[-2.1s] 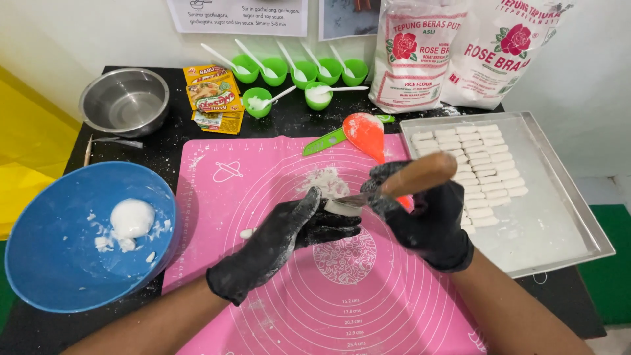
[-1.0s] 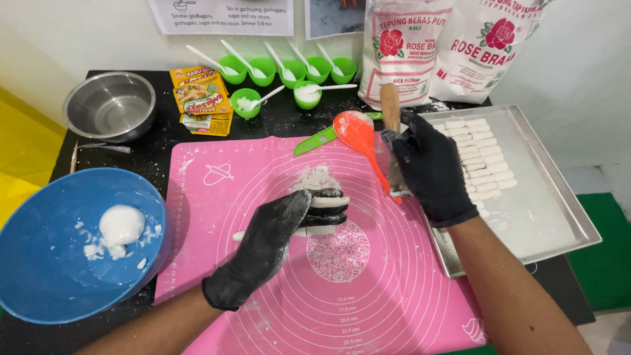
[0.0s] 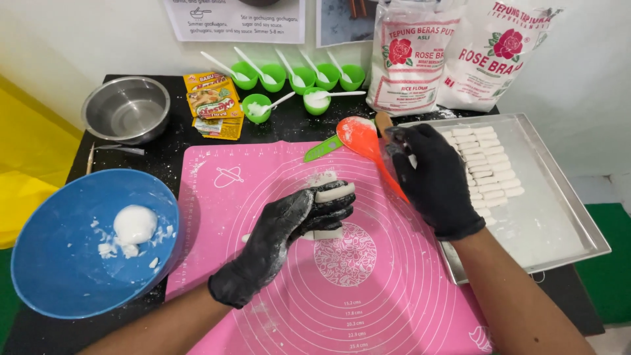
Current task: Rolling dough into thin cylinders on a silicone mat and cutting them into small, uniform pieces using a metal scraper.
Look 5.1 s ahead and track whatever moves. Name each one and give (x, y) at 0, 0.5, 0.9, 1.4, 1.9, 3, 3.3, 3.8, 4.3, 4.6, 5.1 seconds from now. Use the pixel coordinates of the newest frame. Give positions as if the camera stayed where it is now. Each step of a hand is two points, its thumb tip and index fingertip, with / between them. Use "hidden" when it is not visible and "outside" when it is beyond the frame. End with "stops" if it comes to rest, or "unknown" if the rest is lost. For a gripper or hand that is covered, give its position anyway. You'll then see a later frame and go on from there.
left hand: (314, 193)/(340, 186) (321, 197)/(339, 183) (326, 193)/(340, 177) (328, 191)/(342, 181) (318, 193)/(338, 186) (318, 198)/(336, 189) (317, 201)/(336, 190) (308, 198)/(337, 196) (309, 190)/(341, 187) (316, 198)/(333, 191) (312, 191)/(338, 190)
right hand: (391, 149)/(390, 135) (345, 187)/(348, 176) (338, 190)/(346, 169) (340, 188)/(347, 175) (344, 190)/(351, 180) (349, 187)/(350, 173) (351, 185)/(352, 170) (341, 198)/(345, 185) (335, 213)/(342, 191) (327, 217)/(331, 190) (329, 212)/(332, 183)

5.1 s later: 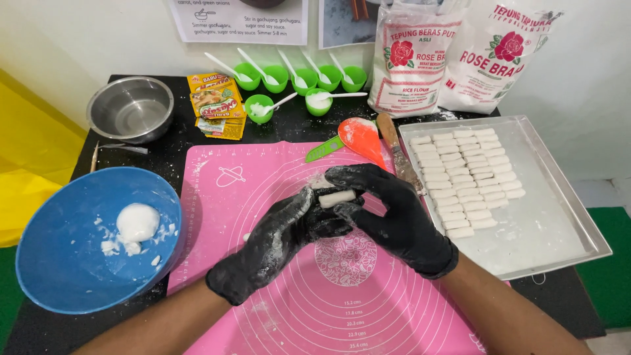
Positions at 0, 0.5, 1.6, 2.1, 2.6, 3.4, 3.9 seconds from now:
small white dough cylinder: (337, 198) (339, 205) (326, 191) (323, 192) (325, 192) (335, 204) (347, 210)
left hand: (314, 191)/(340, 190) (318, 190)/(342, 190) (330, 200)/(336, 184) (324, 192)/(330, 181) (339, 205)/(339, 186) (348, 216)/(351, 203) (330, 206)/(349, 199)
right hand: (330, 212)/(334, 182) (330, 224)/(327, 191) (333, 195)/(339, 177) (332, 199)/(337, 178) (334, 195)/(341, 179) (333, 216)/(334, 188) (332, 233)/(333, 198)

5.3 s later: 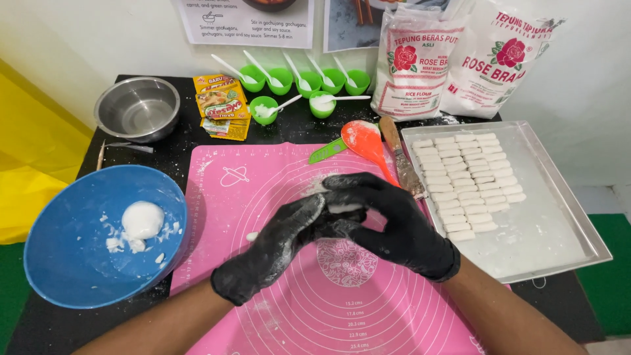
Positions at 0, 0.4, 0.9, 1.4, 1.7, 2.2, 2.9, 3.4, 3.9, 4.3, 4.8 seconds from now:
small white dough cylinder: (344, 207) (333, 189) (335, 190) (335, 189) (338, 194) (342, 199) (344, 203) (350, 211) (335, 197) (327, 199) (330, 200)
left hand: (329, 197)/(347, 196) (320, 198)/(342, 179) (326, 200)/(342, 181) (329, 196)/(345, 181) (324, 198)/(343, 188) (328, 202)/(348, 195) (327, 204)/(342, 196) (335, 211)/(356, 199) (331, 198)/(346, 192) (335, 202)/(335, 190) (345, 210)/(341, 184)
right hand: (334, 226)/(331, 200) (349, 194)/(353, 178) (350, 191)/(355, 178) (346, 197)/(352, 181) (337, 203)/(343, 181) (336, 215)/(342, 186) (334, 217)/(339, 182) (336, 224)/(340, 198) (336, 211)/(345, 183) stops

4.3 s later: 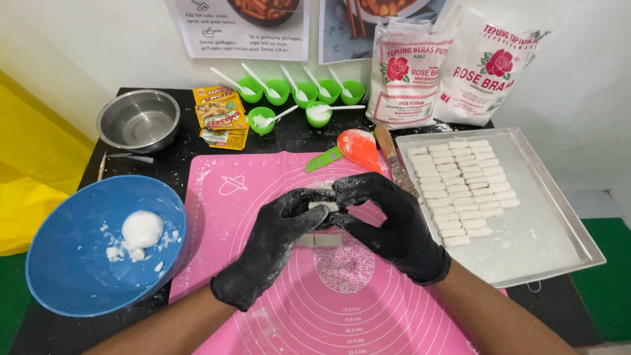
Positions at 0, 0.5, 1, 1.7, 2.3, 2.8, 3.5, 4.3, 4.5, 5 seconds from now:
small white dough cylinder: (323, 206) (326, 207) (330, 207) (336, 215) (333, 213) (339, 214) (338, 211) (335, 207) (331, 206) (326, 212)
left hand: (331, 209)/(331, 197) (341, 216)/(336, 191) (343, 207)/(343, 185) (321, 204)/(335, 181) (318, 207)/(333, 179) (333, 219)/(341, 184) (327, 218)/(339, 182) (320, 214)/(334, 176) (315, 211)/(329, 175) (306, 197)/(320, 173)
right hand: (334, 219)/(340, 196) (332, 218)/(341, 194) (334, 221)/(342, 197) (330, 223)/(330, 203) (337, 219)/(337, 193) (333, 222)/(335, 193) (331, 219)/(333, 195) (339, 211)/(337, 188) (345, 204)/(340, 187) (329, 222)/(328, 206)

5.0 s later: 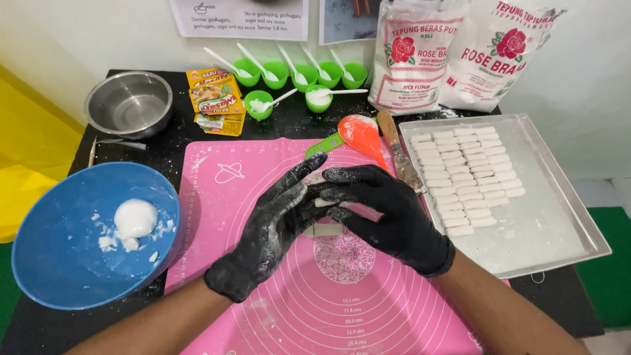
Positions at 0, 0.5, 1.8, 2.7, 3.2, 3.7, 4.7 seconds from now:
small white dough cylinder: (326, 201) (327, 199) (335, 204) (336, 205) (337, 201) (381, 163) (515, 216)
left hand: (306, 186)/(320, 160) (306, 188)/(318, 153) (316, 185)/(334, 169) (314, 187)/(337, 169) (311, 185)/(333, 167) (321, 193)/(337, 163) (321, 201)/(338, 178)
right hand: (330, 212)/(328, 195) (330, 206)/(325, 190) (329, 217)/(330, 192) (335, 221)/(332, 193) (337, 214)/(337, 189) (378, 180)/(378, 152) (518, 222)/(510, 208)

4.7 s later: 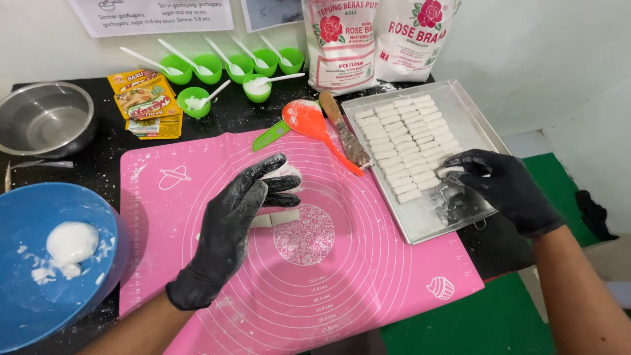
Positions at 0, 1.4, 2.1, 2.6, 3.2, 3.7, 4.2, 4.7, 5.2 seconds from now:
metal scraper with wooden handle: (344, 132) (344, 132) (344, 132) (344, 132) (344, 132) (344, 133) (357, 119) (285, 142) (289, 151)
small white dough cylinder: (451, 172) hidden hidden hidden hidden hidden hidden (431, 174) (431, 174)
left hand: (261, 185)/(278, 160) (264, 187)/(283, 165) (263, 187)/(283, 166) (263, 187)/(283, 166) (262, 186)/(281, 165) (234, 171)/(239, 138) (234, 169)/(226, 132) (245, 167)/(245, 139) (264, 176)/(267, 160)
right hand: (454, 177)/(446, 165) (455, 175)/(445, 160) (460, 180)/(444, 161) (451, 180)/(445, 166) (435, 170)/(426, 155) (344, 131)/(338, 115) (345, 118)/(349, 92) (282, 159)/(279, 131) (288, 162)/(294, 142)

